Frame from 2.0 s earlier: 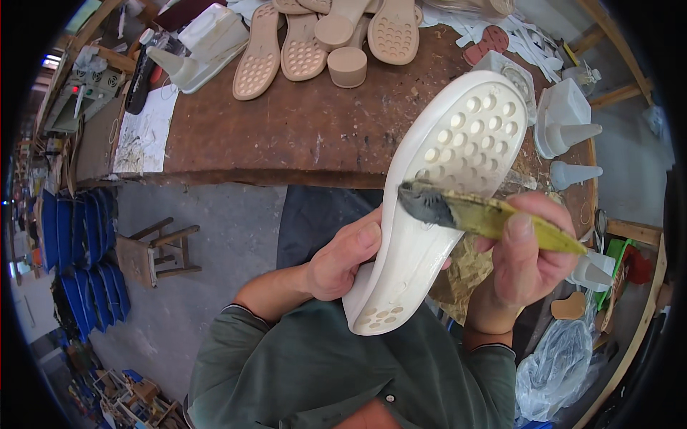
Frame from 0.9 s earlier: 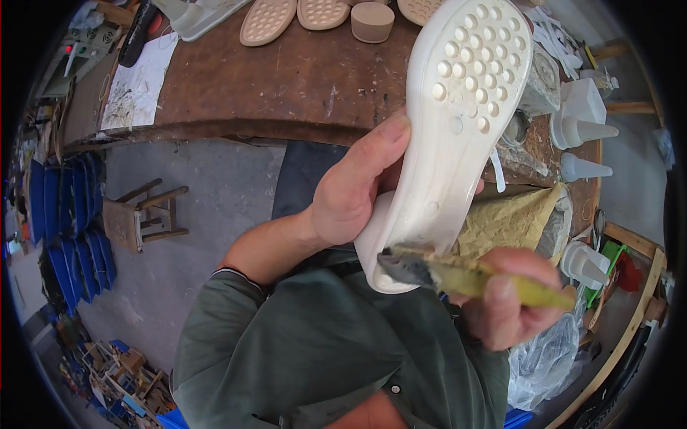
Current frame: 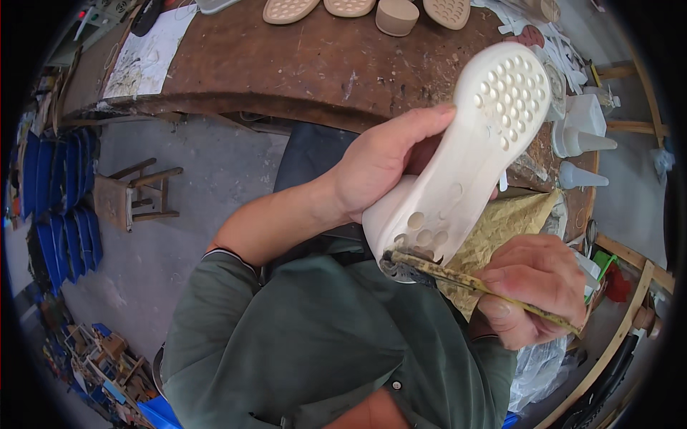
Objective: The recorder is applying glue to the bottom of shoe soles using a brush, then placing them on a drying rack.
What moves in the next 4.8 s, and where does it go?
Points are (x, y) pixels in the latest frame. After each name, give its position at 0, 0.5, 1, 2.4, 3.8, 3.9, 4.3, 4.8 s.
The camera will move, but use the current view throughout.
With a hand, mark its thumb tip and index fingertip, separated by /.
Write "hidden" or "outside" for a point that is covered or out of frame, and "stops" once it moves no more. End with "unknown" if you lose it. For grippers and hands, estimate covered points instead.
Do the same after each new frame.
yellow-handled glue brush: (478, 287) (477, 283) (517, 251) (561, 163) (545, 147) (546, 150) (543, 147) (540, 147)
white heeled shoe sole: (464, 166) (459, 180) (431, 207) hidden hidden hidden hidden hidden
left hand: (448, 104)/(491, 129) (448, 117)/(486, 140) (453, 146)/(477, 169) unknown
right hand: (473, 300)/(499, 269) (466, 313)/(491, 256) (484, 276)/(476, 252) (572, 165)/(566, 159) (558, 148)/(554, 140) (560, 152)/(555, 143) (557, 153)/(552, 143) (553, 147)/(546, 138)

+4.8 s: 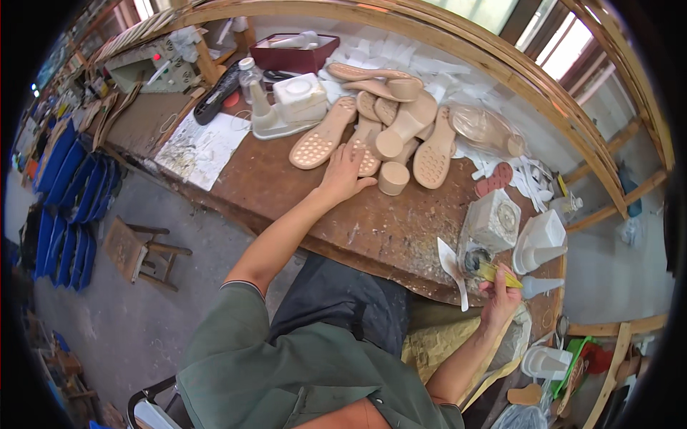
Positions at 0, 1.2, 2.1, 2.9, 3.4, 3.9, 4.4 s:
yellow-handled glue brush: (494, 273) (497, 265) (503, 272) (496, 292) (519, 287) (469, 310) (438, 325)
beige heeled shoe sole: (398, 168) (375, 218) (413, 232) (437, 286) (439, 296) (446, 281) (435, 281)
left hand: (371, 183)/(362, 153) (383, 230)/(368, 191) (389, 281)/(370, 213) (328, 297)/(382, 276) (307, 302)/(385, 278) (363, 271)/(409, 277) (348, 277)/(415, 266)
right hand: (504, 272)/(501, 265) (497, 260)/(497, 259) (502, 266)/(501, 267) (511, 289)/(513, 279) (538, 287)/(535, 276) (480, 318)/(486, 303) (447, 338)/(456, 319)

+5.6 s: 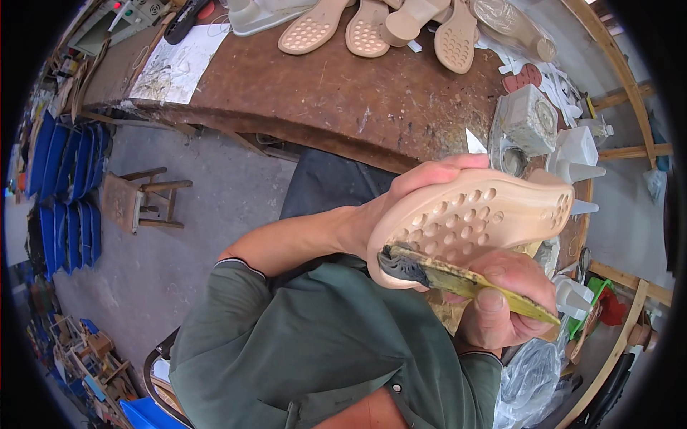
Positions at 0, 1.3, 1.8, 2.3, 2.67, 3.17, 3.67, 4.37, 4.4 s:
yellow-handled glue brush: (467, 283) (535, 169) (499, 140) (498, 192) (516, 214) (535, 174) (540, 175) (536, 198) (534, 196)
beige heeled shoe sole: (472, 220) (425, 147) (444, 163) (459, 162) (459, 169) (397, 196) (413, 167) (477, 182) (479, 183)
left hand: (427, 288)/(446, 166) (386, 101)/(450, 97) (377, 95)/(464, 115) (405, 94)/(481, 124) (416, 98)/(476, 125) (383, 190)/(412, 205) (397, 156)/(423, 171) (457, 169)/(480, 190) (460, 170)/(482, 192)
right hand: (468, 293)/(494, 271) (556, 171)/(550, 156) (508, 145)/(513, 129) (504, 196)/(514, 179) (525, 216)/(531, 202) (536, 169)/(535, 169) (545, 168)/(543, 168) (560, 200)/(555, 188) (558, 196)/(553, 185)

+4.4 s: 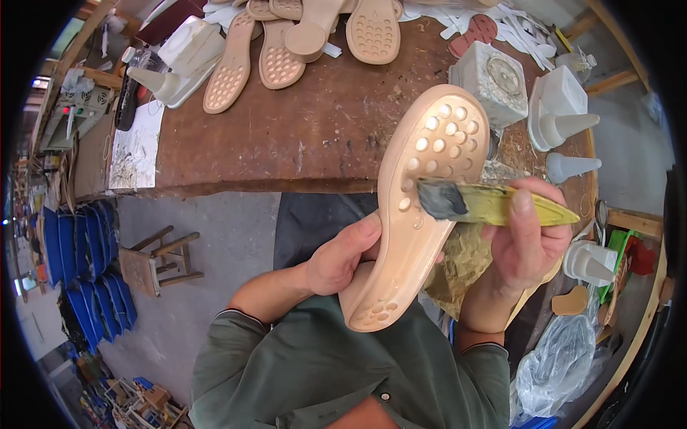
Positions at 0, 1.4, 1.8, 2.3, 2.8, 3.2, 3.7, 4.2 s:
yellow-handled glue brush: (496, 205) (406, 332) (397, 340) (378, 365) (474, 206) (516, 174) (506, 165) (512, 135)
beige heeled shoe sole: (416, 209) (371, 209) (374, 226) (390, 259) (366, 227) (283, 182) (75, 141) hidden
left hand: (377, 211)/(431, 210) (325, 184)/(393, 166) (332, 191)/(401, 185) (373, 213)/(419, 222) (354, 181)/(405, 212) (258, 219)/(268, 167) (84, 189)/(76, 145) (64, 57)/(61, 60)
right hand: (530, 198)/(522, 181) (415, 342)/(433, 323) (407, 353)/(415, 327) (377, 386)/(381, 358) (493, 206)/(480, 183) (534, 167)/(527, 155) (528, 153)/(517, 174) (530, 133)/(525, 124)

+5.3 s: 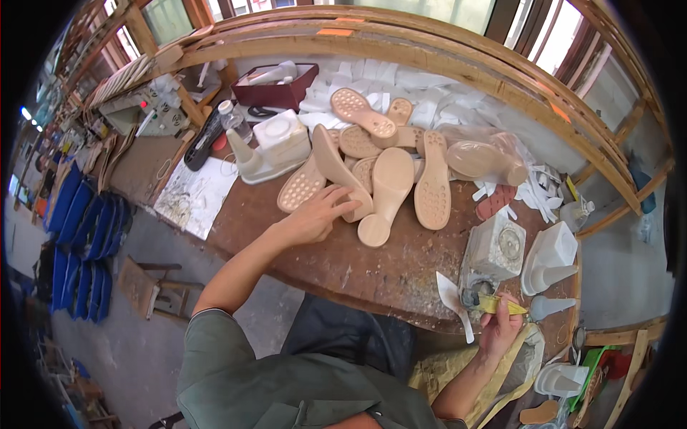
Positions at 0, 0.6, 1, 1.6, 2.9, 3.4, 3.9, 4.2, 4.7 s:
yellow-handled glue brush: (498, 305) (510, 308) (505, 301) (496, 293) (525, 296) (520, 300) (517, 320) (496, 326) (512, 325)
beige heeled shoe sole: (341, 174) (310, 201) (334, 285) (336, 285) (365, 281) (362, 283) (390, 308) (402, 325) (406, 340)
left hand: (337, 224)/(359, 205) (306, 208)/(306, 200) (318, 295)/(348, 268) (338, 322)/(374, 286) (364, 328)/(324, 262) (361, 325)/(328, 262) (363, 317)/(378, 296) (334, 326)/(382, 322) (327, 365)/(381, 337)
right hand: (505, 300)/(500, 296) (517, 309)/(517, 300) (508, 298)/(508, 294) (495, 292)/(498, 288) (534, 295)/(532, 288) (527, 296)/(527, 292) (527, 316)/(525, 309) (516, 324)/(515, 314) (531, 322)/(529, 310)

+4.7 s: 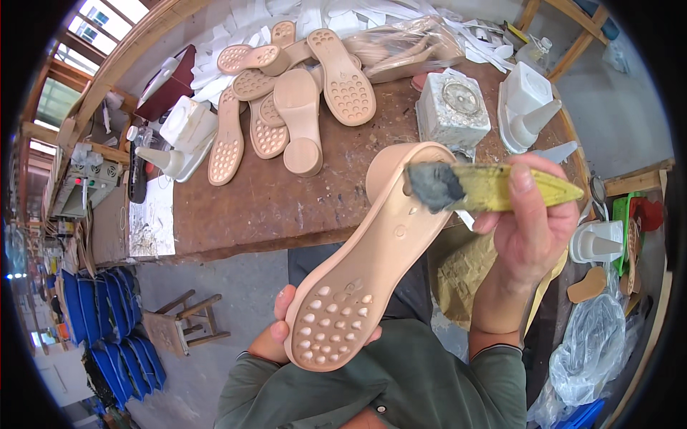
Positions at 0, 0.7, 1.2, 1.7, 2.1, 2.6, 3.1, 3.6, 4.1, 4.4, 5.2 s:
yellow-handled glue brush: (492, 187) (404, 276) (352, 327) (357, 328) (355, 354) (372, 367) (401, 310) (340, 241) (354, 295) (371, 302) (482, 164)
beige heeled shoe sole: (367, 257) (357, 248) (344, 254) (348, 271) (344, 301) (364, 318) (337, 293) (318, 280) (317, 275) (321, 271) (367, 253)
left hand: (270, 324)/(334, 266) (278, 297)/(347, 247) (274, 303)/(286, 242) (277, 287)/(309, 230) (337, 343)/(290, 256) (372, 360)/(326, 284) (333, 345)/(326, 228) (244, 257)/(313, 207) (242, 245)/(339, 202) (245, 242)/(345, 200) (349, 259)/(379, 252)
right hand: (517, 172)/(507, 156) (421, 283)/(427, 252) (366, 337)/(371, 308) (373, 328)/(381, 297) (363, 355)/(367, 337) (380, 373)/(370, 361) (412, 333)/(406, 317) (350, 242)/(344, 222) (356, 301)/(363, 280) (371, 307)/(380, 285) (479, 159)/(480, 157)

